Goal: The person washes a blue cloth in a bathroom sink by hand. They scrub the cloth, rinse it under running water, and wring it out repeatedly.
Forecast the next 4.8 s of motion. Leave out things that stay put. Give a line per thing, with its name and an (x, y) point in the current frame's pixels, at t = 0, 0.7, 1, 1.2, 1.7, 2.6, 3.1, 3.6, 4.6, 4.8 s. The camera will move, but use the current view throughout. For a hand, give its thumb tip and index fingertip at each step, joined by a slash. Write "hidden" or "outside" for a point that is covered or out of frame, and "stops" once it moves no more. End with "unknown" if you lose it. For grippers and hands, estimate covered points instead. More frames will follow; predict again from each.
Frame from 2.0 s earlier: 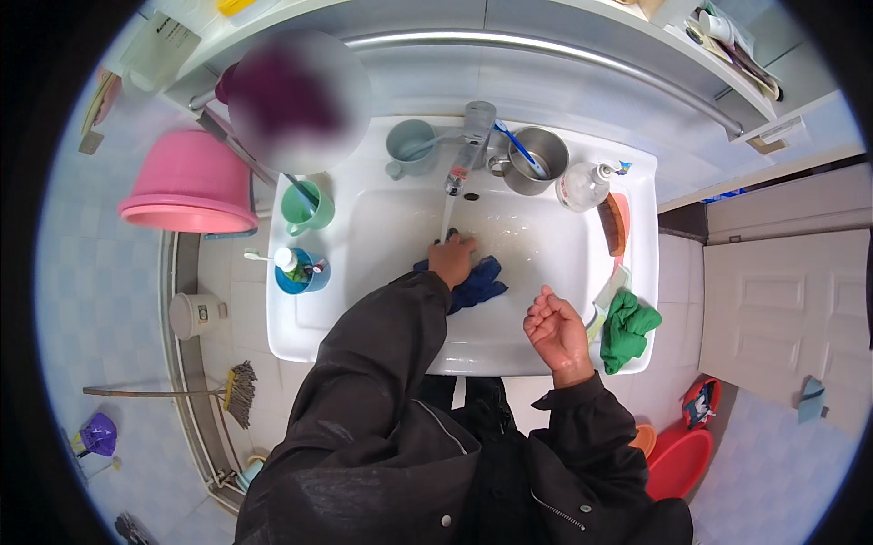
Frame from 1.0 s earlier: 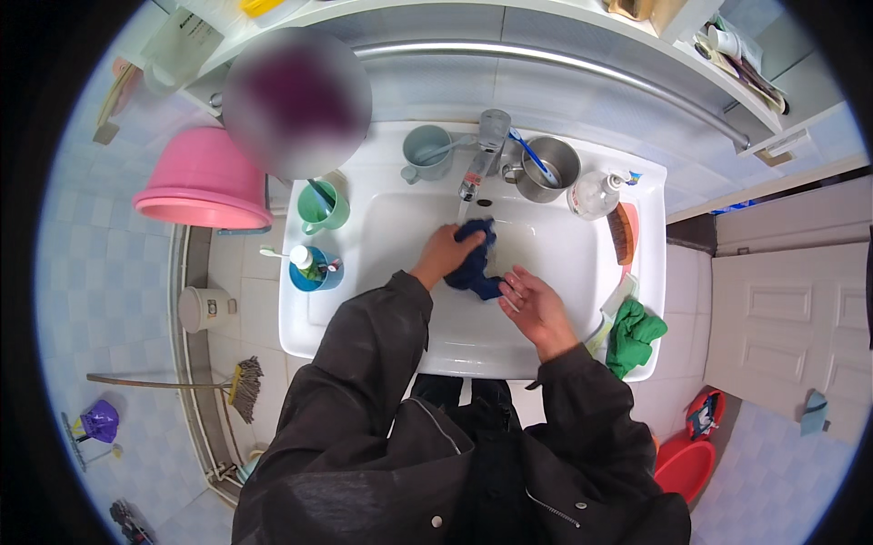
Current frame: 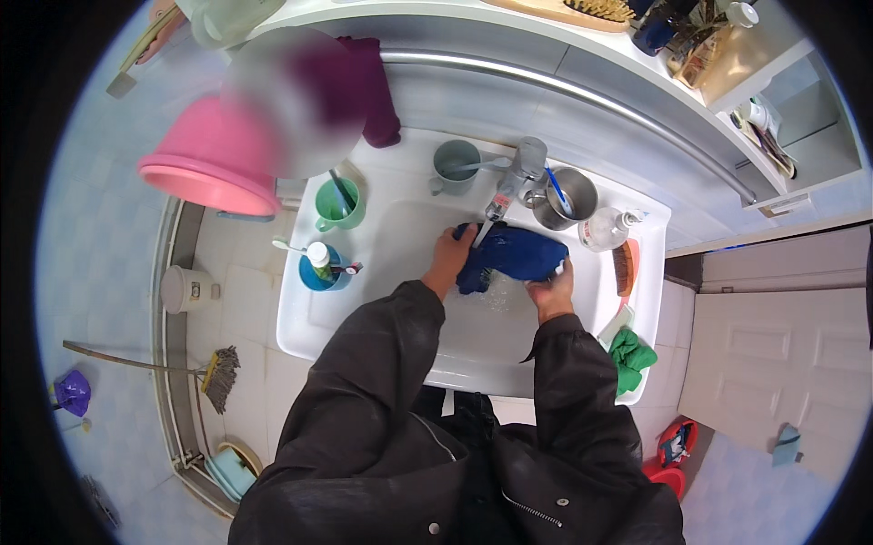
dark blue cloth: (510, 255) (502, 260) (524, 259) (497, 252) (507, 254) (492, 253) (495, 255) (481, 249) (496, 270) (504, 269)
left hand: (475, 232)/(466, 236) (489, 225)/(480, 230) (504, 236)/(492, 236) (480, 225)/(482, 230) (501, 251)/(493, 249) (487, 233)/(484, 221) (503, 256)/(500, 241) (446, 221)/(457, 220) (489, 271)/(487, 256) (507, 273)/(491, 266)
right hand: (562, 258)/(542, 251) (499, 227)/(485, 232) (509, 225)/(493, 228) (513, 226)/(497, 222) (521, 241)/(500, 248) (494, 237)/(478, 237) (508, 237)/(492, 234) (511, 230)/(504, 228) (509, 242)/(482, 248) (505, 245)/(487, 245)

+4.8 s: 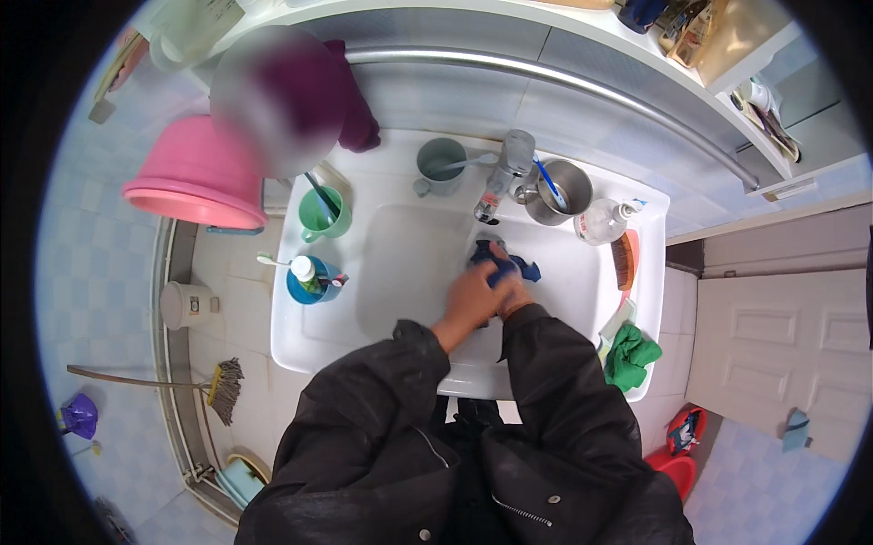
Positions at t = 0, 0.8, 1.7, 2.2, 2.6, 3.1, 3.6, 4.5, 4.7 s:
dark blue cloth: (499, 268) (463, 286) (483, 274) (477, 282) (439, 245) (471, 262) (415, 227) (442, 273) (442, 273)
left hand: (501, 273)/(485, 266) (461, 245)/(464, 243) (488, 256)/(471, 251) (466, 312)/(459, 277) (415, 248)/(404, 226) (441, 257)/(427, 233) (389, 186)/(387, 164) (395, 196)/(385, 170) (398, 207)/(388, 182)
right hand: (498, 243)/(480, 244) (487, 232)/(473, 242) (488, 248)/(474, 250) (487, 268)/(493, 273) (485, 271)/(478, 276) (496, 297)/(484, 295) (505, 320)/(490, 317) (509, 324)/(495, 322) (511, 322)/(497, 319)

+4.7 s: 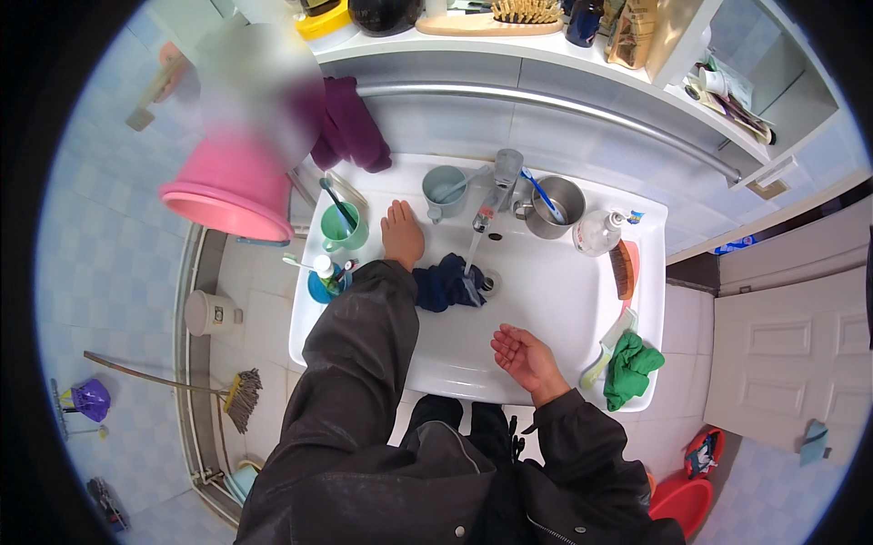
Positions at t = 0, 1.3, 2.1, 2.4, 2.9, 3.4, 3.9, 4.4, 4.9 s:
dark blue cloth: (449, 283) (518, 312) (543, 301) (481, 282) (492, 285) (491, 271) (469, 275) (464, 270) (479, 276)
left hand: (412, 225)/(403, 203) (484, 348)/(500, 335) (523, 293)/(537, 287) (436, 272)/(436, 265) (482, 276)/(473, 263) (499, 273)/(485, 267) (482, 249)/(472, 245) (475, 252)/(468, 241) (487, 271)/(482, 257)
right hand: (513, 329)/(500, 327) (531, 347)/(521, 344) (546, 360)/(539, 356) (541, 355)/(534, 351) (515, 309)/(502, 316) (497, 259)/(474, 261) (486, 261)/(464, 261) (487, 258)/(468, 258) (493, 260)/(476, 254)

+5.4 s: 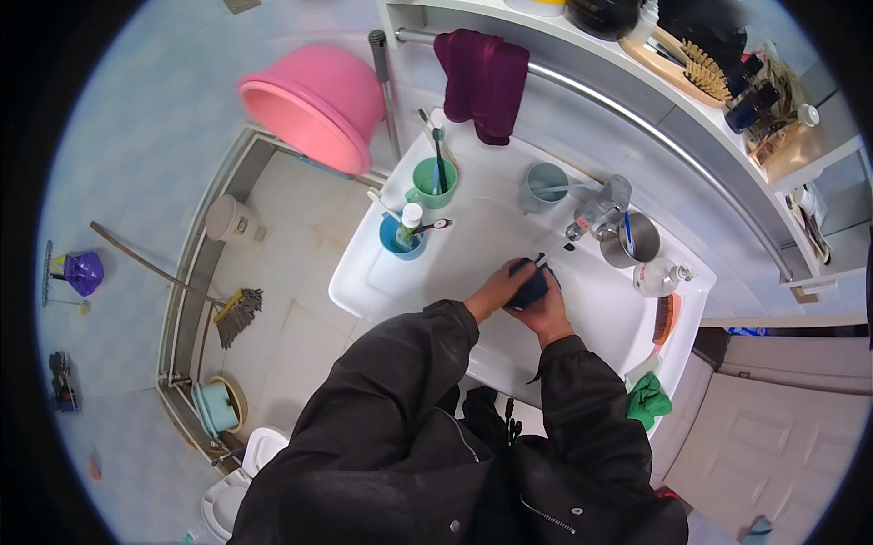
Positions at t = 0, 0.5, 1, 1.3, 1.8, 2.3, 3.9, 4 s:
dark blue cloth: (528, 285) (507, 292) (500, 289) (439, 281) (430, 276) (491, 297) (546, 273) (537, 277)
blue cup with toothpaste and toothbrushes: (402, 234) (404, 234) (418, 216) stops
left hand: (534, 273)/(525, 260) (421, 260)/(396, 249) (485, 302)/(475, 266) (397, 274)/(400, 250) (361, 280)/(367, 266) (521, 334)/(505, 322) (561, 275)/(541, 259) (551, 271)/(530, 261)
right hand: (541, 271)/(523, 266) (527, 277)/(516, 279) (514, 276)/(495, 280) (475, 287)/(454, 301) (483, 301)/(469, 304) (533, 304)/(525, 307) (550, 268)/(542, 263) (546, 268)/(539, 262)

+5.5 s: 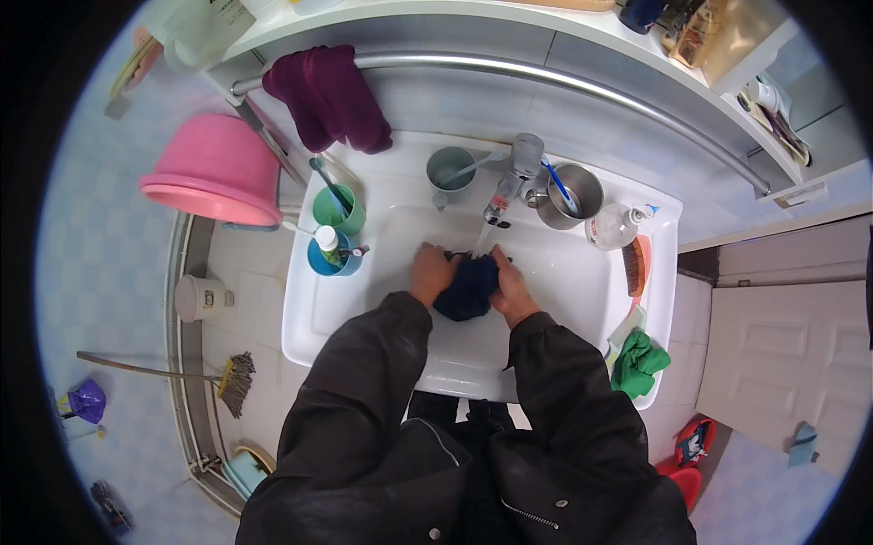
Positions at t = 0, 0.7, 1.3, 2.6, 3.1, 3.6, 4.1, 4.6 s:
dark blue cloth: (468, 286) (486, 304) (504, 284) (525, 279) (498, 278) (527, 279) (509, 281) (505, 287)
left hand: (458, 254)/(443, 249) (541, 296)/(530, 292) (504, 279)/(489, 275) (533, 304)/(518, 296) (466, 255)/(448, 243) (538, 286)/(524, 283) (493, 270)/(478, 267) (491, 271)/(476, 268)
right hand: (499, 248)/(489, 256) (526, 266)/(514, 268) (521, 277)/(503, 282) (524, 278)/(516, 274) (519, 281)/(515, 282) (520, 270)/(505, 266) (517, 270)/(502, 276) (504, 273)/(495, 272)

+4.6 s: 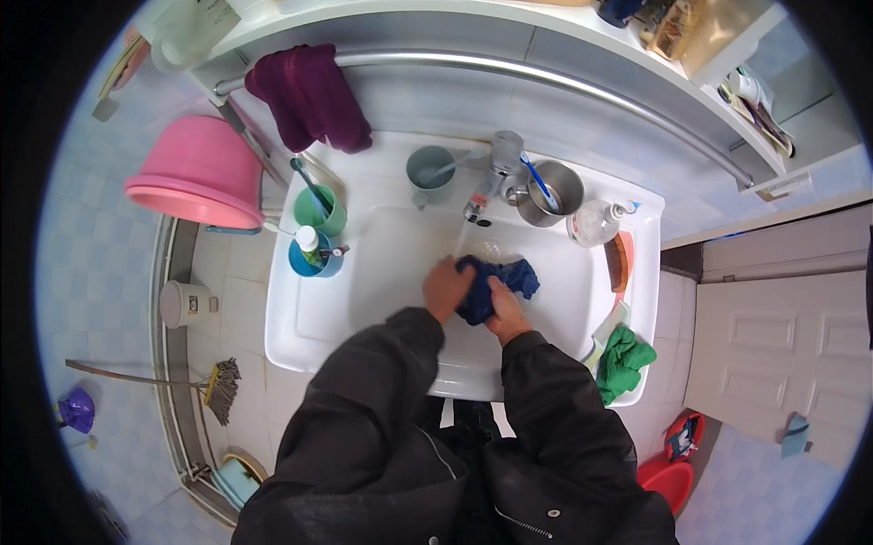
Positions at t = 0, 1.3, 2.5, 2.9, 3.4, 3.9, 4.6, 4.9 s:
dark blue cloth: (487, 286) (466, 293) (486, 300) (497, 302) (475, 296) (491, 309) (464, 294) (468, 281)
left hand: (472, 270)/(457, 268) (450, 252)/(438, 242) (489, 280)/(475, 271) (508, 282)/(496, 278) (468, 275)/(459, 257) (507, 290)/(496, 294) (465, 306)/(464, 277) (470, 276)/(463, 261)
right hand: (486, 272)/(477, 271) (510, 273)/(502, 281) (508, 274)/(498, 278) (510, 276)/(490, 278) (503, 280)/(497, 286) (504, 278)/(487, 278) (474, 308)/(483, 279) (481, 278)/(488, 270)

